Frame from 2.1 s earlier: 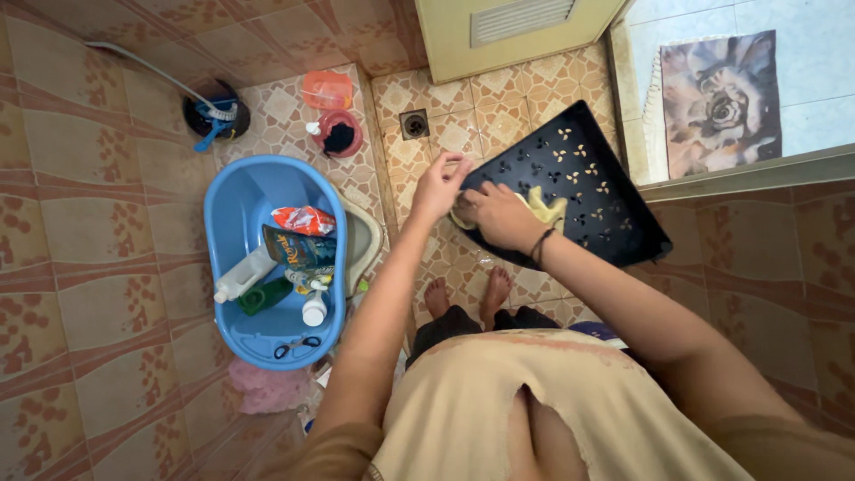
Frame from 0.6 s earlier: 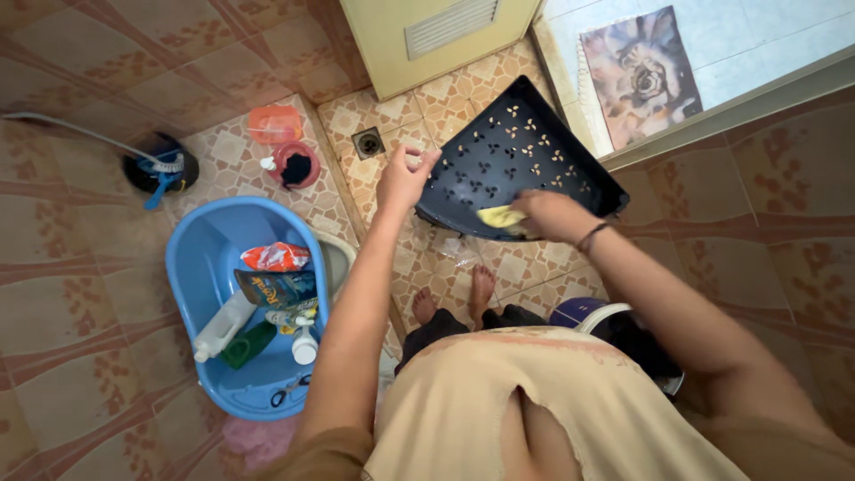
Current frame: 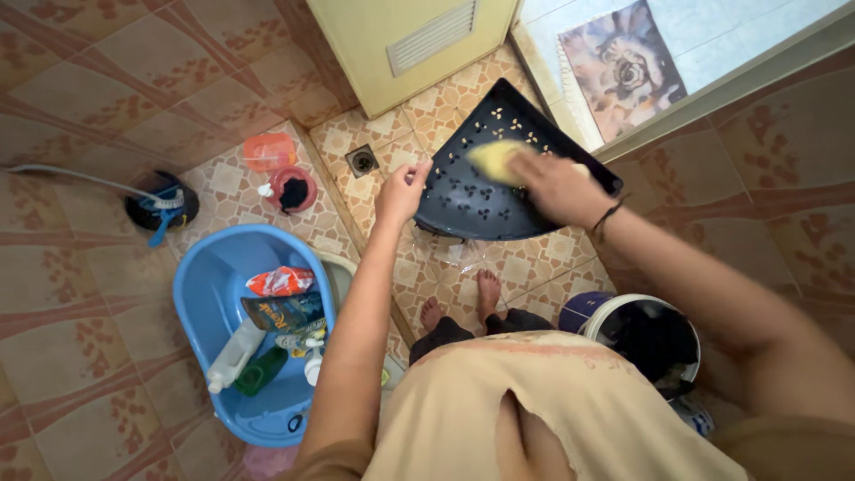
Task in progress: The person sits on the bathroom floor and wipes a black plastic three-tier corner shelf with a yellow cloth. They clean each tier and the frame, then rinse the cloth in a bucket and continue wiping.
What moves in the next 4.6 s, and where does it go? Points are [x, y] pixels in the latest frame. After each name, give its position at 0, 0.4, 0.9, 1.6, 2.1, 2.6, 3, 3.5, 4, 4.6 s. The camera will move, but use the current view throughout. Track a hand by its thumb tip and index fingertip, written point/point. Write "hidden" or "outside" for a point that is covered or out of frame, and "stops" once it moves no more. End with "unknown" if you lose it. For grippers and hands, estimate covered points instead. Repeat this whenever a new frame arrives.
black plastic tiered corner shelf: [508, 168] [505, 171] [502, 170] [495, 163] [497, 160] [501, 163] [487, 158] [486, 161] [489, 163] [500, 161]
yellow cloth: [497, 160] [537, 174] [564, 188] [547, 127] [550, 114] [489, 114] [503, 119] [519, 130] [515, 150] [458, 119]
left hand: [428, 164]/[420, 174] [426, 164]/[418, 175] [425, 162]/[415, 174] [445, 149]/[429, 148] [443, 147]/[434, 145] [437, 148]/[428, 143] [428, 143]/[424, 142] [425, 144]/[417, 138] [426, 144]/[410, 136] [443, 146]/[429, 131]
right hand: [535, 190]/[512, 168] [504, 187]/[480, 164] [569, 205]/[563, 180] [535, 155]/[533, 139] [522, 126]/[531, 116] [449, 138]/[450, 112] [510, 133]/[507, 114] [541, 134]/[546, 133] [516, 182]/[521, 176] [443, 141]/[448, 106]

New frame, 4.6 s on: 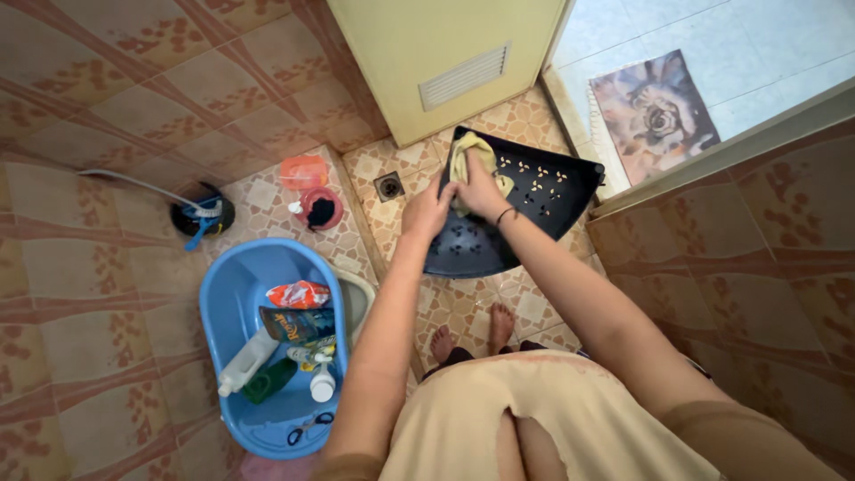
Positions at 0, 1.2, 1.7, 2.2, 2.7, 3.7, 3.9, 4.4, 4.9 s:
black plastic tiered corner shelf: [508, 200] [487, 207] [455, 232] [470, 212] [459, 229] [479, 187] [481, 182] [469, 148] [489, 177]
yellow cloth: [470, 158] [386, 275] [408, 208] [411, 221] [416, 142] [574, 188] [578, 158] [485, 199] [466, 263]
left hand: [453, 183]/[442, 168] [414, 256]/[399, 242] [406, 267]/[376, 261] [394, 263]/[356, 264] [379, 268]/[348, 264] [395, 244]/[392, 229] [399, 237]/[404, 231] [417, 214]/[419, 204] [411, 204]/[395, 191]
right hand: [455, 178]/[461, 146] [378, 285]/[374, 266] [404, 195]/[408, 189] [369, 275]/[372, 262] [417, 137]/[424, 132] [599, 168]/[585, 159] [577, 166]/[572, 157] [475, 218]/[504, 193] [485, 253]/[477, 243]

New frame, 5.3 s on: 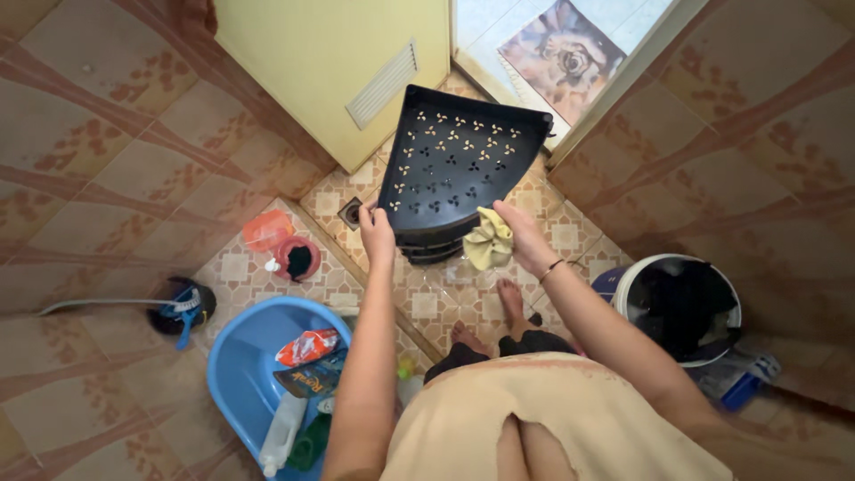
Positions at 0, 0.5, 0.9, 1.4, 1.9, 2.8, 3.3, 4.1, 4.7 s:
black plastic tiered corner shelf: [457, 168] [466, 178] [526, 153] stops
yellow cloth: [488, 240] [537, 244] [598, 239] [668, 255] [678, 257] [696, 261] [684, 289] hidden hidden
left hand: [379, 210]/[376, 201] [399, 211]/[386, 201] [580, 212]/[609, 243] [665, 225]/[653, 229] [696, 231]/[667, 233] [700, 237]/[677, 239] [702, 261]/[678, 273] [666, 242]/[643, 247] [660, 251]/[632, 254]
right hand: [500, 207]/[491, 215] [544, 213]/[540, 212] [627, 231]/[617, 218] [677, 260]/[706, 210] [663, 249]/[671, 238] [684, 275]/[714, 242] [764, 362]/[766, 362] [679, 273]/[706, 246] [638, 269]/[641, 262]

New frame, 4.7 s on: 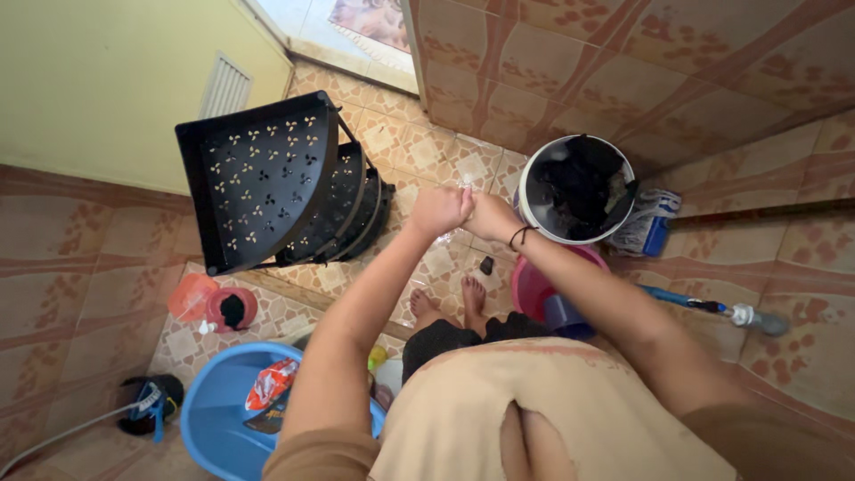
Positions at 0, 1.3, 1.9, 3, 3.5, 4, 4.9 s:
black plastic tiered corner shelf: [277, 184] [277, 184] [240, 210] [227, 242] [239, 228] [244, 226] [250, 218]
yellow cloth: hidden [350, 165] [309, 219] [294, 220] [258, 268] [329, 244] [250, 254]
left hand: [469, 193]/[455, 206] [335, 295]/[331, 291] [242, 261]/[236, 258] [238, 293]/[236, 297] [245, 291]/[242, 295] [251, 281]/[245, 288] [252, 282]/[253, 284]
right hand: [453, 221]/[462, 211] [357, 175]/[355, 150] [312, 230]/[312, 209] [294, 226]/[288, 207] [271, 298]/[267, 298] [326, 242]/[336, 240] [262, 272]/[248, 279]

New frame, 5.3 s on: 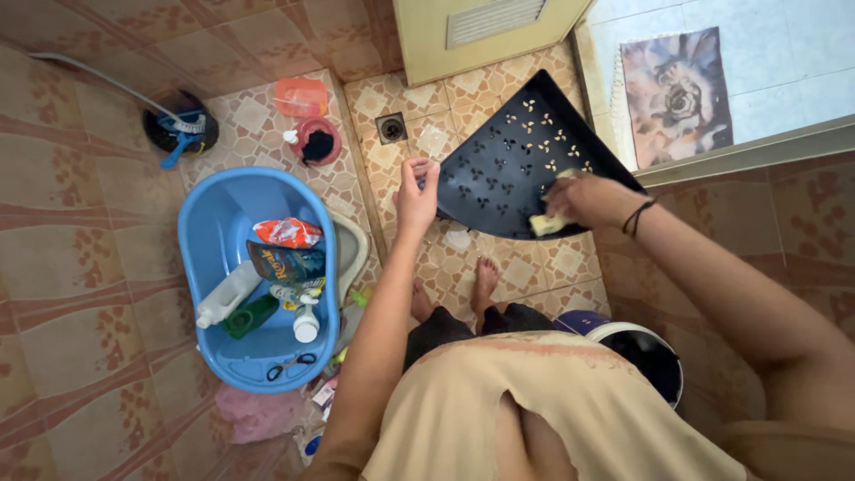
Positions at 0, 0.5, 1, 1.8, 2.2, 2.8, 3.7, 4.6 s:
black plastic tiered corner shelf: [532, 163] [522, 163] [535, 158] [519, 161] [527, 157] [566, 147] [625, 146] [536, 183]
yellow cloth: [552, 216] [494, 122] [451, 166] [506, 113] [581, 182] [677, 173] [637, 257] [567, 190]
left hand: [434, 167]/[422, 163] [422, 163]/[413, 158] [425, 162]/[419, 148] [423, 156]/[428, 146] [434, 149]/[436, 142] [472, 130]/[473, 131] [529, 139]/[528, 101] [485, 157]/[488, 158]
right hand: [560, 213]/[544, 212] [492, 138]/[495, 115] [462, 180]/[447, 174] [525, 125]/[514, 99] [600, 197]/[602, 194] [683, 179]/[688, 165] [651, 239]/[636, 229] [567, 163]/[586, 151]

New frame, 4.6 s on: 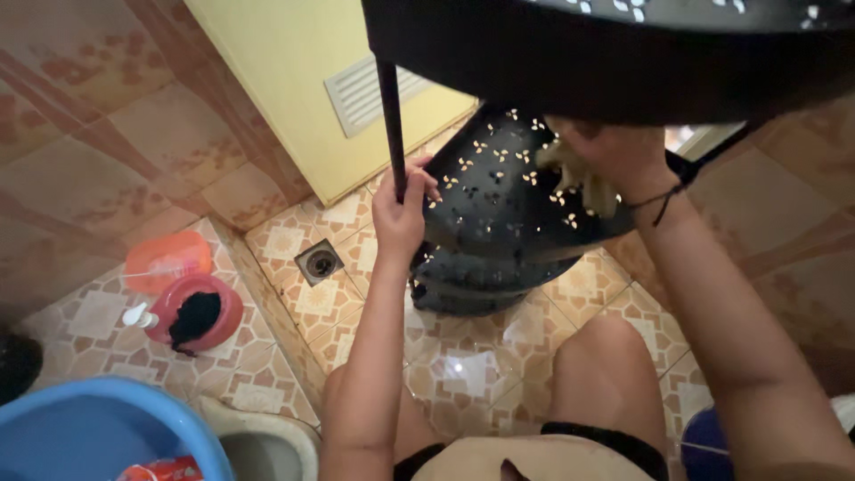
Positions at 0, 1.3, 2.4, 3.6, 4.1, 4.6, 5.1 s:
black plastic tiered corner shelf: [521, 160] [509, 170] [504, 177] [510, 167] [505, 164] [502, 168] [510, 174]
yellow cloth: [577, 174] [573, 203] [498, 101] [556, 201] [588, 145] [559, 145] [497, 147]
left hand: [417, 170]/[426, 177] [401, 158]/[415, 162] [402, 164]/[407, 174] [388, 155]/[400, 162] [383, 155]/[395, 160] stops
right hand: [551, 129]/[568, 100] [580, 196]/[550, 198] [504, 127]/[497, 125] [567, 204]/[560, 211] [501, 224]/[478, 194] [479, 236]/[481, 215] [418, 227]/[435, 210]

